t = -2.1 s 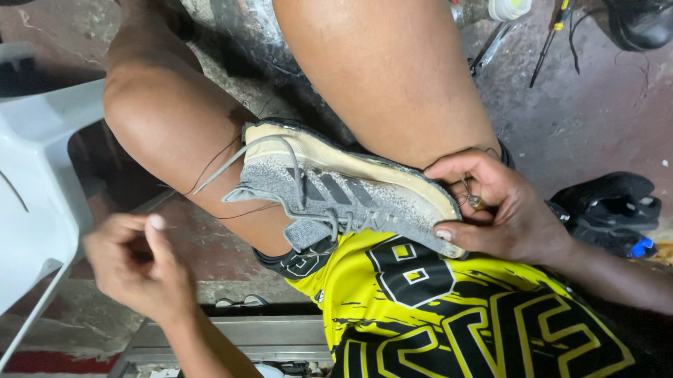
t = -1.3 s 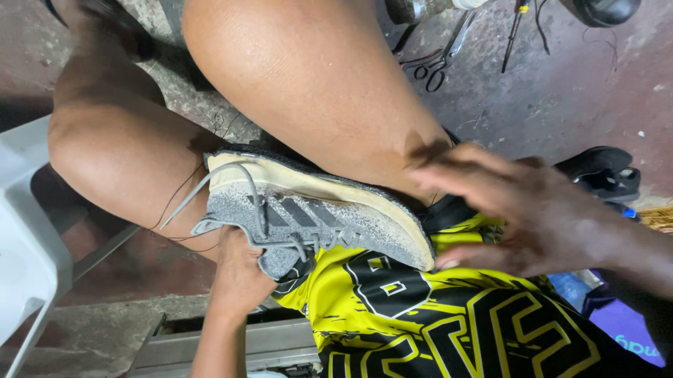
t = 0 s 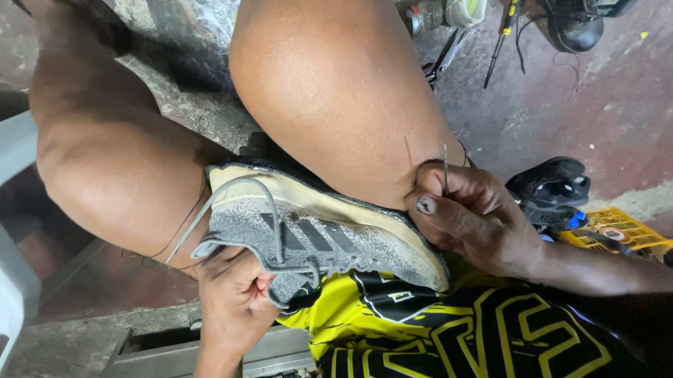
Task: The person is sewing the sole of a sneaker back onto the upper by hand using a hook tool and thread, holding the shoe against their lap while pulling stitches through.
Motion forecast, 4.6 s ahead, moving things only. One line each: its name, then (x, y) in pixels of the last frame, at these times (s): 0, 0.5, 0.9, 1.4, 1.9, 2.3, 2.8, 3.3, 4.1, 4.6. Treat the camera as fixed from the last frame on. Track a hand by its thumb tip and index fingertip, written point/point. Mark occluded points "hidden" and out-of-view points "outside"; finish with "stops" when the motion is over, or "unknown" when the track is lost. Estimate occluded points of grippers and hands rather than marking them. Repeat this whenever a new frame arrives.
gray sneaker with cream sole: (321, 231) (341, 246) (350, 240) (346, 231) (340, 241) (325, 244) (317, 244) (327, 229) (331, 225) (322, 219)
stitching hook tool: (445, 178) (461, 181) (525, 205) (464, 251) (475, 248) (467, 236) (468, 231) (469, 226) hidden hidden
black thread: (168, 262) (217, 266) (209, 255) stops
left hand: (277, 277)/(259, 282) (283, 278)/(244, 260) (428, 270)/(427, 240) (419, 267)/(417, 246) (415, 261)/(417, 241) (413, 256)/(409, 238) (411, 252)/(405, 234) (285, 279)/(250, 277) (385, 270)/(384, 245) (397, 268)/(389, 250)
right hand: (432, 203)/(450, 223) (450, 204)/(460, 225) (535, 189)/(491, 210) (459, 262)/(424, 244) (469, 257)/(430, 235) (474, 246)/(439, 232) (457, 245)/(428, 236) (467, 232)/(438, 226) (480, 250)/(437, 230) (470, 242)/(444, 224)

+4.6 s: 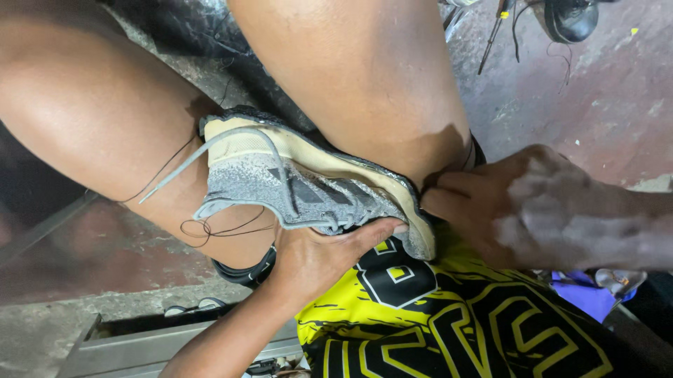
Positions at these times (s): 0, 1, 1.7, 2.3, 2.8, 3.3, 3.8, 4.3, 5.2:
gray sneaker with cream sole: (316, 187) (362, 164) (381, 150) (340, 175) (334, 182) (323, 186) (326, 187) (332, 185) (325, 184)
stitching hook tool: hidden (526, 164) (539, 160) (503, 175) (445, 187) (425, 198) (430, 198) (448, 192) (439, 184)
black thread: (200, 228) (265, 239) (234, 234) (174, 225) (169, 215) (166, 219) (166, 221) (166, 207) (164, 216)
left hand: (393, 235)/(384, 218) (239, 241)/(235, 239) (255, 237)/(243, 239) (291, 226)/(295, 209) (304, 224)/(313, 210) (321, 233)/(331, 213) (320, 233)/(327, 221) (322, 226)/(329, 212) (311, 232)/(317, 221)
right hand: (466, 216)/(440, 199) (493, 179)/(480, 167) (505, 180)/(495, 169) (473, 194)/(461, 178) (466, 198)/(456, 186) (459, 206)/(446, 199) (466, 202)/(450, 193) (472, 210)/(449, 187) (474, 202)/(461, 183)

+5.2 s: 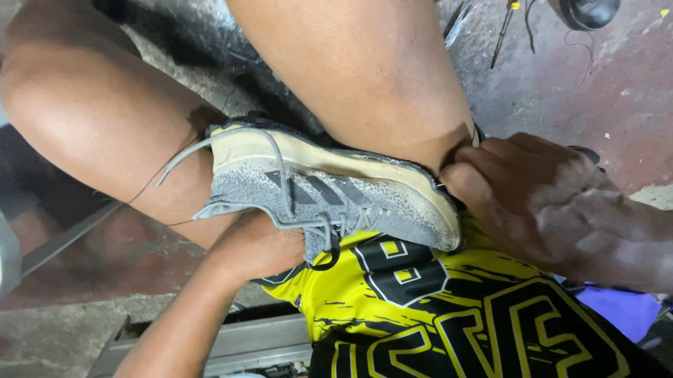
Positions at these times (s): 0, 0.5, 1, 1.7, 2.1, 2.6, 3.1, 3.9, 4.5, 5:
gray sneaker with cream sole: (328, 189) (328, 190) (329, 188) (325, 188) (327, 192) (323, 199) (326, 195) (313, 192) (327, 194) (329, 196)
stitching hook tool: (442, 186) (448, 183) (454, 176) (448, 181) (457, 180) (474, 161) (474, 171) hidden hidden hidden
black thread: (173, 224) (175, 225) (178, 225) (177, 224) (178, 226) (446, 172) (478, 174) (422, 191) (452, 199) (457, 211)
left hand: (316, 237)/(322, 226) (310, 239)/(319, 224) (307, 230)/(320, 210) (301, 229)/(310, 210) (294, 238)/(303, 222) (234, 251)/(236, 223) (491, 181)/(478, 156) (438, 182)/(429, 173) (495, 226)/(488, 103) (507, 218)/(495, 75)
right hand: (478, 204)/(464, 184) (472, 202)/(477, 169) (470, 195)/(482, 162) (491, 182)/(448, 168) (479, 204)/(484, 168) (501, 175)/(512, 149) (489, 187)/(498, 158) (452, 251)/(444, 186) (463, 193)/(461, 189) (517, 180)/(498, 153)

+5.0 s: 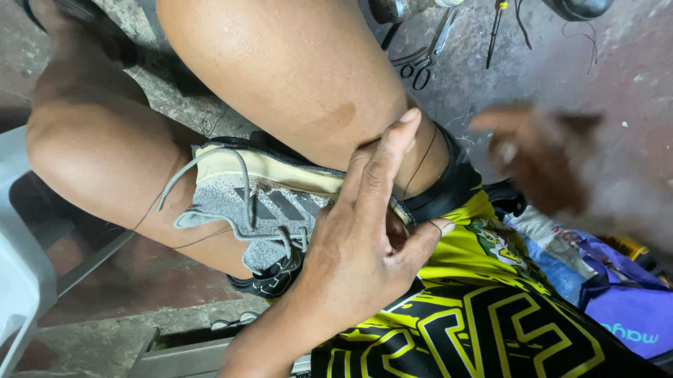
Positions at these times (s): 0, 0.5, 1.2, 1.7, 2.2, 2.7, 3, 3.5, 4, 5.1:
gray sneaker with cream sole: (292, 208) (302, 206) (294, 207) (297, 205) (301, 198) (303, 206) (300, 208) (298, 206) (294, 214) (288, 209)
stitching hook tool: hidden (482, 178) (439, 194) (424, 199) (442, 196) (417, 195) (423, 185) (437, 162) (401, 161) (438, 203)
black thread: (423, 215) (436, 176) (186, 239) (199, 234) (174, 222) (172, 233) (173, 240) (166, 237) (154, 243) (172, 227)
left hand: (445, 225)/(405, 98) (209, 245)/(206, 236) (240, 254)/(232, 247) (104, 251)/(91, 268) (282, 243)/(289, 211) (287, 233)/(290, 219) (284, 229)/(279, 217) (280, 239)/(281, 229) (246, 252)/(222, 262) (361, 244)/(351, 220)
right hand: (496, 180)/(477, 155) (475, 172)/(440, 144) (404, 226)/(400, 172) (396, 231)/(388, 180) (419, 256)/(401, 159) (424, 242)/(406, 188) (460, 189)/(464, 201) (429, 184)/(432, 203) (382, 188)/(400, 204) (440, 220)/(421, 198)

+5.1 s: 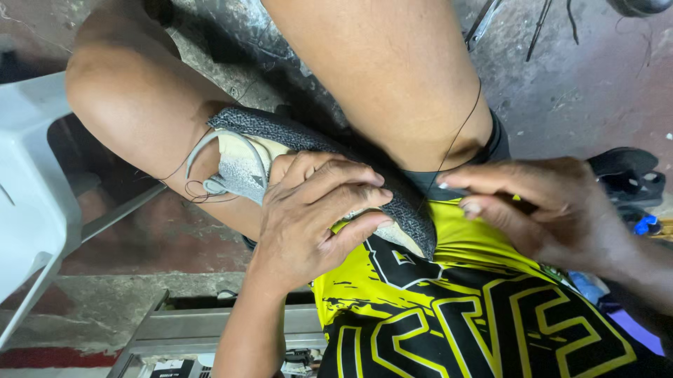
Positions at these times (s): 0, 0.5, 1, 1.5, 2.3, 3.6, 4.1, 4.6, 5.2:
gray sneaker with cream sole: (319, 181) (318, 183) (312, 187) (305, 180) (316, 179) (318, 176) (392, 144) (376, 151) (335, 175)
stitching hook tool: (468, 190) (442, 218) (411, 210) hidden hidden hidden (552, 146) (505, 172) (498, 179)
black thread: (197, 191) (197, 191) (197, 191) (197, 191) (197, 191) (197, 191) (197, 191) (225, 200) (171, 180)
left hand: (388, 224)/(380, 197) (387, 219)/(383, 195) (380, 215)/(379, 190) (382, 201)/(380, 175) (354, 239)/(335, 207) (311, 215)/(287, 193) (176, 218)/(170, 220) (259, 226)/(250, 224) (275, 205)/(280, 197)
right hand: (468, 208)/(450, 184) (452, 222)/(419, 205) (465, 232)/(418, 203) (454, 217)/(413, 192) (482, 188)/(431, 176) (461, 186)/(453, 178) (513, 169)/(501, 160) (507, 186)/(491, 173) (475, 196)/(455, 179)

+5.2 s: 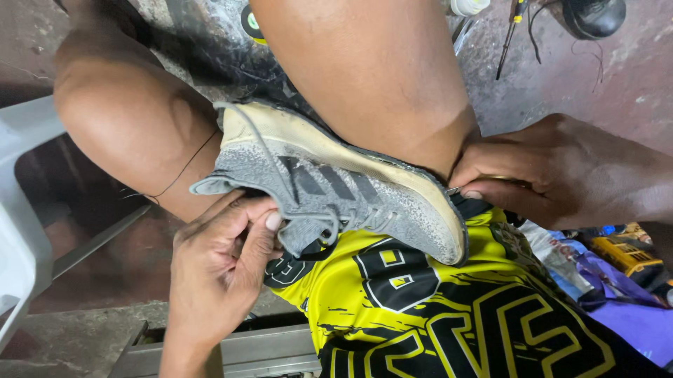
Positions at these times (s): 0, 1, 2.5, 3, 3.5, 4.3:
gray sneaker with cream sole: (336, 184) (327, 195) (326, 192) (318, 191) (327, 187) (328, 190)
stitching hook tool: (494, 182) hidden (430, 196) (431, 189) (431, 182) (462, 165)
black thread: (168, 194) (200, 228) (167, 186) (166, 185) (161, 180) (163, 185)
left hand: (277, 217)/(281, 209) (318, 234)/(330, 206) (311, 230)/(329, 209) (314, 226)/(333, 205) (314, 226)/(333, 207) (304, 220)/(323, 202)
right hand: (474, 199)/(452, 184) (475, 214)/(441, 192) (473, 210)/(443, 189) (452, 215)/(436, 195) (464, 197)/(443, 169) (476, 197)/(496, 150)

